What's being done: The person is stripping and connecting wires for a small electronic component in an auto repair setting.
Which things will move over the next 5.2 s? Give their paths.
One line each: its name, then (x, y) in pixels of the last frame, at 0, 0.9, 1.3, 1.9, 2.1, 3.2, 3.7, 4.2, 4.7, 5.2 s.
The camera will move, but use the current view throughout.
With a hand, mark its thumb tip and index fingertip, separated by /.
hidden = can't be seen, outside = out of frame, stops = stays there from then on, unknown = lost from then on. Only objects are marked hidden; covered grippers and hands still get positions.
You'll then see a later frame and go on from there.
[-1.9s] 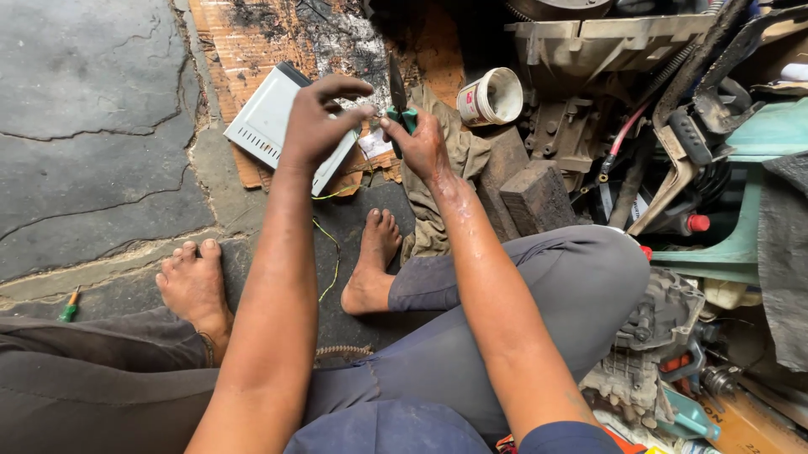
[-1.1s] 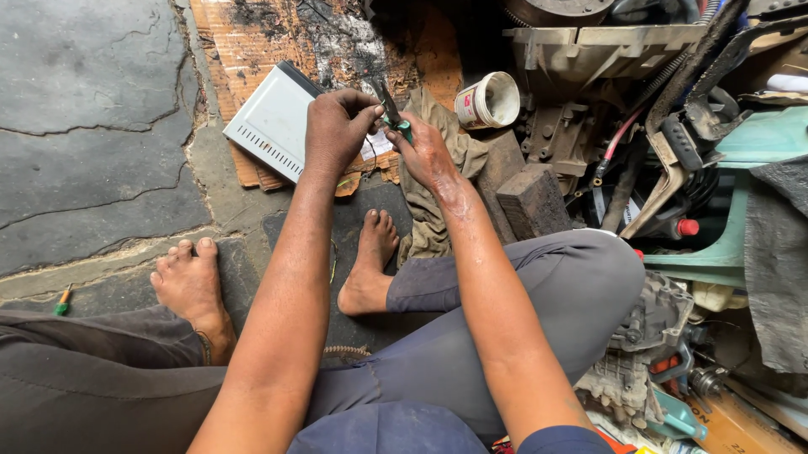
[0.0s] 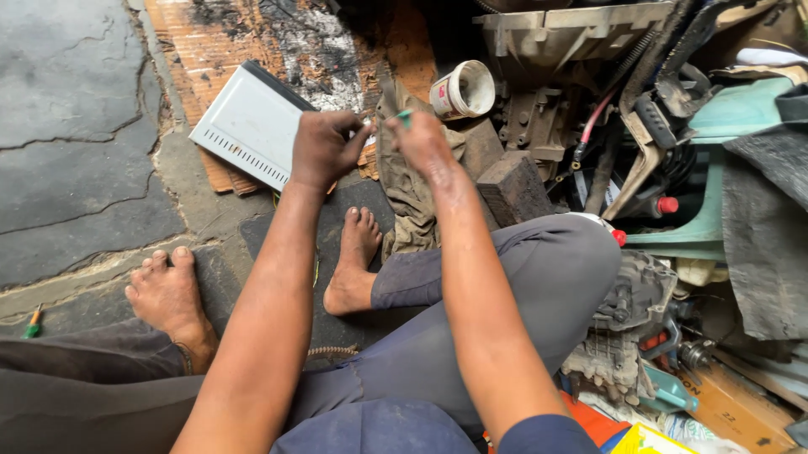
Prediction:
green-handled pliers: (399, 111) (373, 119) (374, 124) (405, 119) (392, 117) (366, 117) (364, 118) (368, 111) (357, 115) (344, 121)
thin yellow-green wire harness: (318, 246) (315, 245) (316, 242) (316, 234) (303, 205) (313, 234) (317, 236) (311, 192) (328, 164) (321, 164)
left hand: (376, 122)/(365, 134) (358, 113)/(357, 116) (359, 120)/(357, 118) (381, 121)/(379, 120) (362, 119)/(366, 113) (349, 109)/(343, 98) (350, 107)/(340, 97) (337, 101)/(343, 94) (344, 109)/(346, 98) (314, 97)/(326, 101)
right hand: (392, 123)/(392, 131) (370, 137)/(367, 129) (369, 136)/(382, 134) (397, 125)/(400, 130) (384, 124)/(381, 122) (357, 129)/(356, 117) (356, 131)/(357, 119) (361, 126)/(364, 121) (347, 126)/(347, 125) (341, 131)/(343, 127)

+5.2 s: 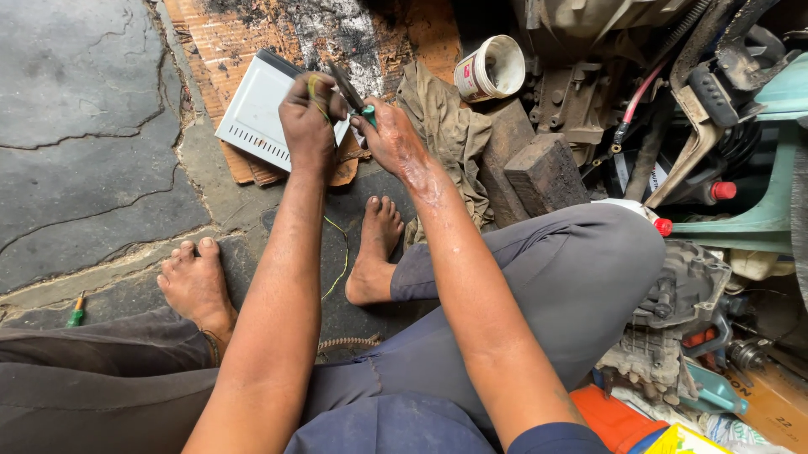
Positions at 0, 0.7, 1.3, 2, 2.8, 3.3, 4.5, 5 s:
green-handled pliers: (357, 105) (363, 108) (361, 106) (363, 103) (356, 105) (365, 105) (387, 166) (387, 166)
thin yellow-green wire harness: (333, 151) (338, 156) (345, 151) (344, 158) (326, 156) (322, 158) (328, 235) (347, 224)
left hand: (324, 80)/(337, 84) (315, 83)/(316, 72) (335, 89)/(331, 76) (346, 96)/(342, 82) (330, 78)/(336, 82) (320, 80)/(329, 86) (363, 161)/(372, 151) (365, 187)/(371, 183)
right hand: (354, 116)/(357, 112) (357, 123)/(358, 113) (351, 120)/(351, 105) (354, 115)/(355, 106) (349, 122)/(351, 118) (361, 124)/(366, 120) (412, 140)/(384, 100) (403, 178)/(368, 159)

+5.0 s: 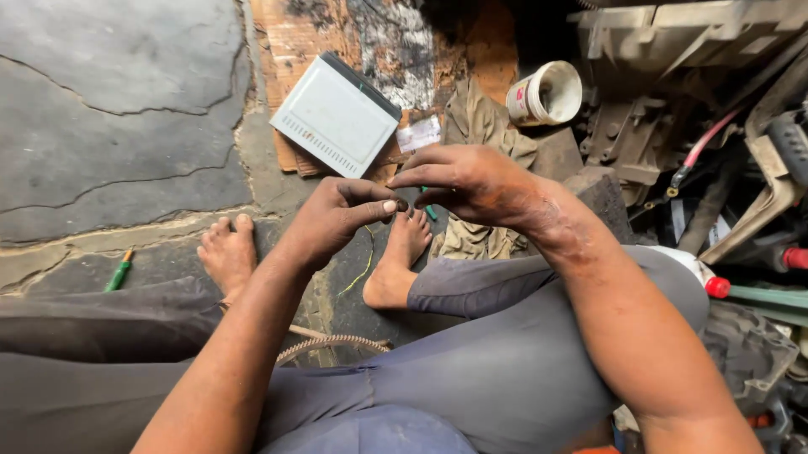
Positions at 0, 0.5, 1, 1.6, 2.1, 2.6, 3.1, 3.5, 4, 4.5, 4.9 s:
thin yellow-green wire harness: (370, 237) (364, 237) (352, 226) (351, 238) (353, 226) (355, 223) (359, 227) (360, 218) (363, 223) (359, 217) (359, 227)
left hand: (392, 205)/(400, 202) (409, 193)/(413, 184) (399, 181)/(401, 179) (399, 182)/(400, 172) (400, 178)/(402, 173) (395, 162)/(396, 155) (403, 168)/(403, 156) (396, 164)/(398, 157) (400, 164)/(401, 151) (391, 153)/(396, 141) (403, 158)/(400, 146)
right hand: (428, 203)/(397, 181) (425, 191)/(427, 187) (417, 181)/(411, 156) (419, 175)/(417, 178) (411, 175)/(408, 158) (417, 157)/(413, 139) (418, 159)/(417, 159) (408, 161)/(411, 144) (419, 153)/(418, 151) (413, 155)/(413, 141) (412, 158)/(416, 156)

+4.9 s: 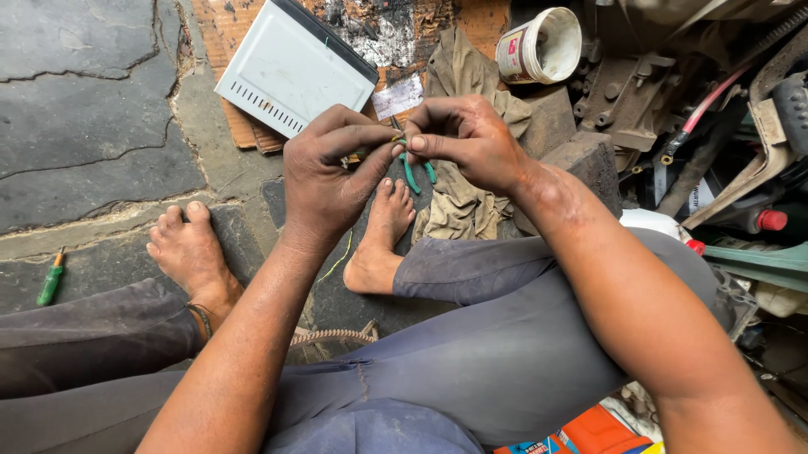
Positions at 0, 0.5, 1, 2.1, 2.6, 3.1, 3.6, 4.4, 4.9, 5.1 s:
thin yellow-green wire harness: (350, 233) (343, 232) (342, 230) (341, 229) (345, 221) (340, 192) (348, 203) (345, 203) (345, 202) (338, 200)
left hand: (399, 149)/(395, 134) (388, 144)/(386, 140) (389, 145)/(385, 136) (390, 144)/(389, 139) (389, 142)/(386, 134) (372, 133)/(384, 127) (391, 161)/(384, 142) (386, 151)/(384, 139) (389, 149)/(392, 129) (381, 137)/(383, 119)
right hand: (409, 147)/(412, 143) (409, 142)/(414, 127) (405, 154)/(411, 122) (407, 142)/(412, 126) (413, 138)/(417, 106) (415, 128)/(424, 117) (405, 146)/(407, 149) (408, 144)/(414, 138) (420, 121)/(416, 119) (423, 110)/(416, 90)

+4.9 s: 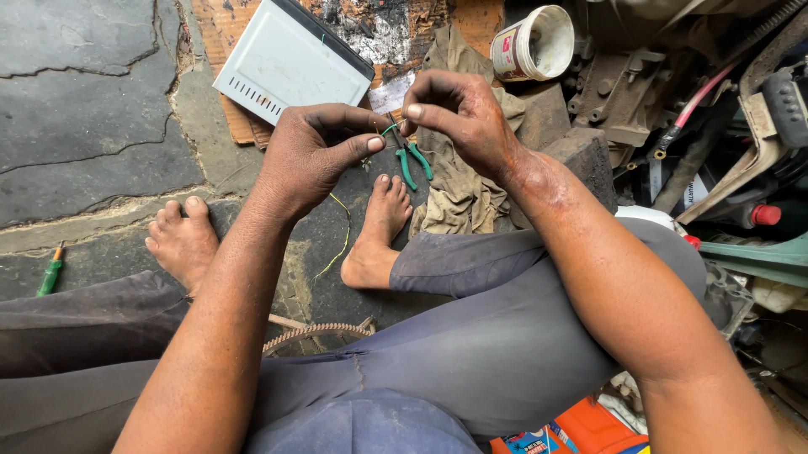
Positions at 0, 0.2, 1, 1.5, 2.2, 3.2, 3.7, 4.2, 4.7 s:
thin yellow-green wire harness: (337, 195) (331, 193) (283, 165) (285, 169) (233, 177) (280, 190) (277, 193) (256, 191) (259, 192)
left hand: (380, 143)/(384, 124) (372, 131)/(375, 114) (199, 60)/(199, 44) (130, 77)/(113, 59) (299, 160)/(301, 107) (314, 117)/(312, 105) (341, 132)/(337, 111) (347, 129)/(341, 109) (347, 124)/(343, 113)
right hand: (410, 115)/(407, 113) (413, 104)/(407, 86) (338, 251)/(320, 225) (362, 208)/(336, 203) (349, 168)/(343, 168) (340, 197)/(335, 196) (333, 200)/(327, 194) (350, 123)/(353, 115) (365, 116)/(365, 113)

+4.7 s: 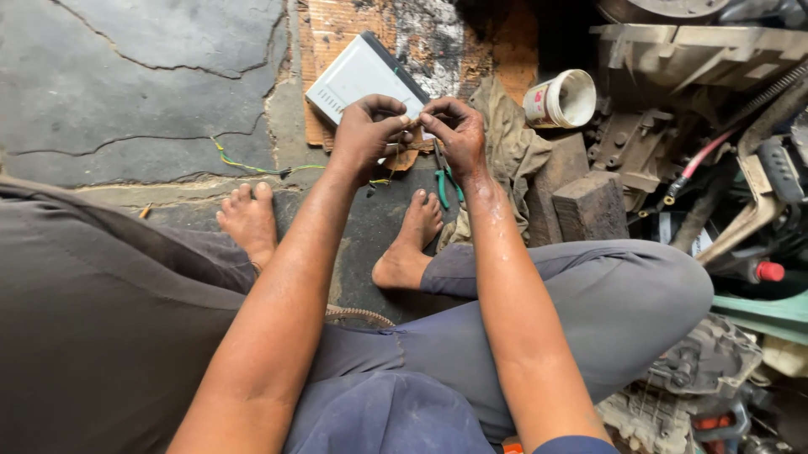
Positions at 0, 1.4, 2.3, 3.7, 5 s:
green-handled pliers: (442, 173) (448, 166) (444, 130) (427, 126) (434, 129)
thin yellow-green wire harness: (323, 168) (330, 178) (326, 185) (335, 183) (379, 188)
left hand: (408, 120)/(404, 112) (418, 119)/(416, 113) (414, 106)/(417, 104) (414, 115)/(407, 91) (415, 126)/(414, 118)
right hand: (424, 116)/(424, 113) (447, 176)/(455, 163) (438, 151)/(445, 114) (416, 153)/(417, 116) (425, 147)/(422, 128)

